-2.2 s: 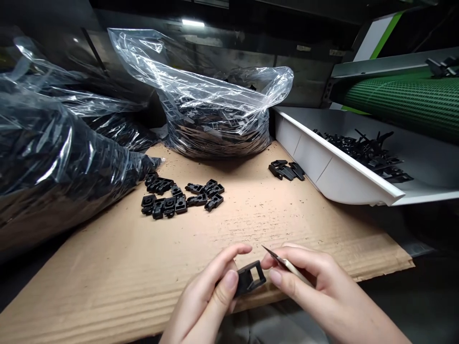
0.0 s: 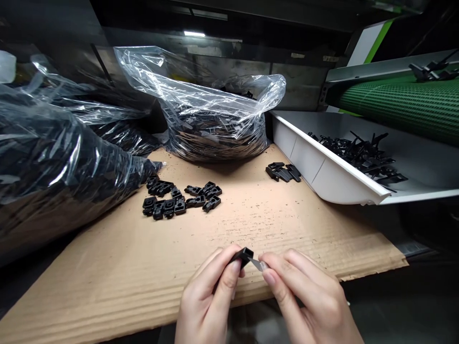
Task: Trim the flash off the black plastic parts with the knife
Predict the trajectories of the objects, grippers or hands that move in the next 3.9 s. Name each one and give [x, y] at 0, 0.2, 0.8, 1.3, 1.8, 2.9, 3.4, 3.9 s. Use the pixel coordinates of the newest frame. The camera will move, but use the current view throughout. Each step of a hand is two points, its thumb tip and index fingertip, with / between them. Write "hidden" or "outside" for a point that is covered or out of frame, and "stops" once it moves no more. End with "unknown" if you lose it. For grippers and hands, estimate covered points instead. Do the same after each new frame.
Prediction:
craft knife with pale handle: [261, 266] [264, 267] [270, 272] [257, 285] [262, 298] [305, 246] [303, 225] [306, 221]
flat black plastic lever with square hole: [242, 257] [243, 258] [244, 280] [238, 283] [239, 290] [223, 182] hidden hidden
flat black plastic lever with square hole: [272, 174] [272, 174] [272, 174] [272, 174] [272, 174] [272, 174] [272, 174] [260, 227]
left hand: [238, 264]/[246, 252] [238, 262]/[246, 250] [240, 260]/[244, 298] [237, 262]/[239, 301] [235, 268]/[231, 310] [219, 165]/[236, 177] [255, 150]/[251, 147] [236, 262]/[243, 228]
right hand: [272, 275]/[259, 269] [274, 275]/[261, 268] [281, 277]/[263, 279] [271, 286]/[256, 297] [272, 300]/[259, 315] [282, 245]/[284, 261] [294, 224]/[288, 235] [270, 227]/[274, 234]

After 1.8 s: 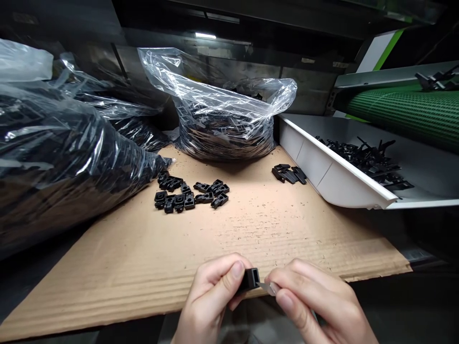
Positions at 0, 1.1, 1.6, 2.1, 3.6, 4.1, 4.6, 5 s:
craft knife with pale handle: [271, 289] [312, 243] [308, 225] [313, 220] [272, 264] [275, 246] [295, 262] [292, 266]
flat black plastic lever with square hole: [250, 280] [242, 177] hidden hidden hidden hidden hidden hidden
flat black plastic lever with square hole: [278, 175] [278, 175] [278, 175] [268, 224] hidden hidden [262, 273] [265, 275]
left hand: [246, 259]/[241, 298] [242, 160]/[251, 173] [273, 149]/[266, 146] [247, 254]/[255, 223] unknown
right hand: [280, 291]/[268, 304] [290, 241]/[290, 257] [300, 223]/[293, 233] [278, 224]/[281, 232] [282, 271]/[272, 269] [281, 249]/[278, 259] [276, 265]/[279, 287] [290, 273]/[274, 262]

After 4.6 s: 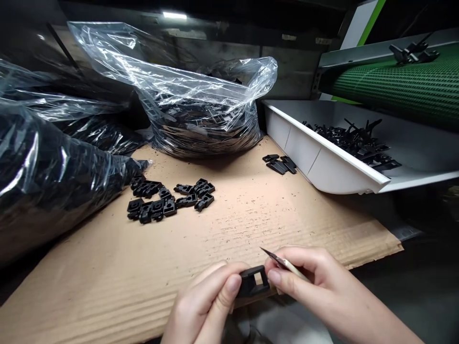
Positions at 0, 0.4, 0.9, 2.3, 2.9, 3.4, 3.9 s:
craft knife with pale handle: [287, 265] [284, 270] [279, 295] [279, 282] [264, 309] [273, 277] [271, 272]
flat black plastic lever with square hole: [252, 282] [257, 289] [255, 288] [252, 289] [242, 271] [249, 274] [249, 277]
left hand: [239, 278]/[260, 280] [241, 280]/[262, 283] [243, 280]/[261, 282] [244, 277]/[261, 274] [257, 256]/[246, 236] [261, 275]/[255, 274] [258, 275]/[255, 279]
right hand: [267, 271]/[272, 295] [282, 279]/[265, 268] [282, 297]/[281, 293] [293, 287]/[294, 301] outside/[249, 289] [284, 286]/[264, 271] [282, 280]/[265, 263]

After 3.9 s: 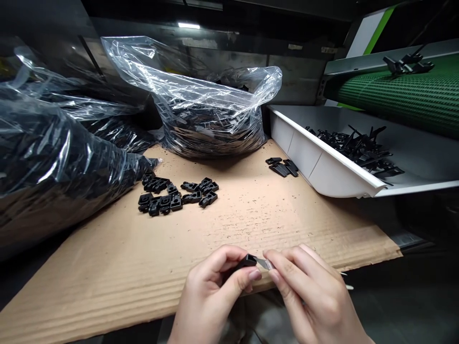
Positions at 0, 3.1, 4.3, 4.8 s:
craft knife with pale handle: [267, 265] [242, 219] hidden hidden
black plastic sprue runner: [408, 64] [230, 245] hidden hidden
left hand: [255, 266]/[252, 269] [218, 286]/[215, 246] unknown
right hand: [277, 273]/[262, 257] [222, 223]/[218, 223] unknown

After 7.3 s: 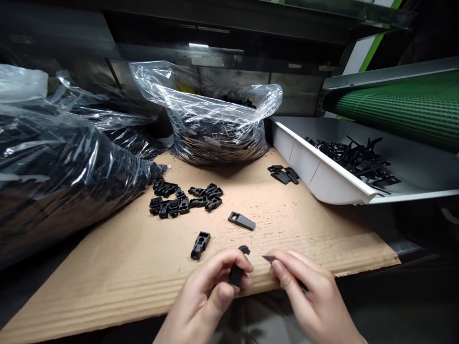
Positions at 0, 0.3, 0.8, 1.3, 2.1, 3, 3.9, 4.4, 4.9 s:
craft knife with pale handle: [273, 260] [262, 260] [256, 261] [255, 263] [259, 282] [252, 267] [265, 251] [274, 249] [258, 272]
black plastic latch housing: [238, 269] [237, 262] [236, 263] [235, 265] [241, 277] [237, 259] [240, 261] [242, 269] [245, 277]
left hand: [239, 273]/[248, 266] [241, 266]/[244, 253] [239, 268]/[244, 260] [238, 268]/[242, 259] [237, 281]/[254, 271] [242, 265]/[241, 248] [245, 274]/[247, 251] [243, 274]/[248, 261] [233, 281]/[251, 269]
right hand: [278, 265]/[265, 260] [274, 273]/[259, 261] [268, 273]/[252, 259] [266, 271]/[250, 268] [257, 287]/[261, 314] [262, 283]/[247, 262] [262, 261]/[251, 263] [277, 260]/[263, 248] [266, 274]/[260, 296]

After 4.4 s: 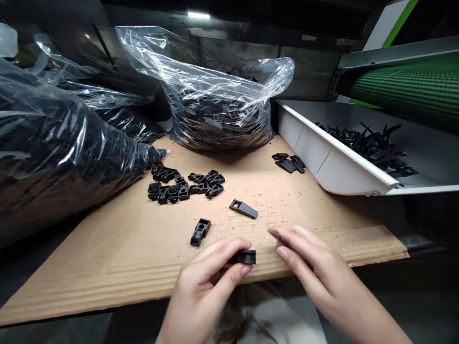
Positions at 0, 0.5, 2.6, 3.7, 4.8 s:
craft knife with pale handle: [278, 239] [261, 261] hidden [259, 263] [253, 296]
black plastic latch housing: [200, 231] [200, 231] [233, 245] [243, 257] [245, 255]
left hand: [245, 262]/[250, 250] [234, 268]/[253, 258] [238, 250]/[242, 235] [248, 263]/[253, 253] [243, 265]/[251, 248]
right hand: [281, 250]/[266, 237] [268, 264]/[262, 285] unknown

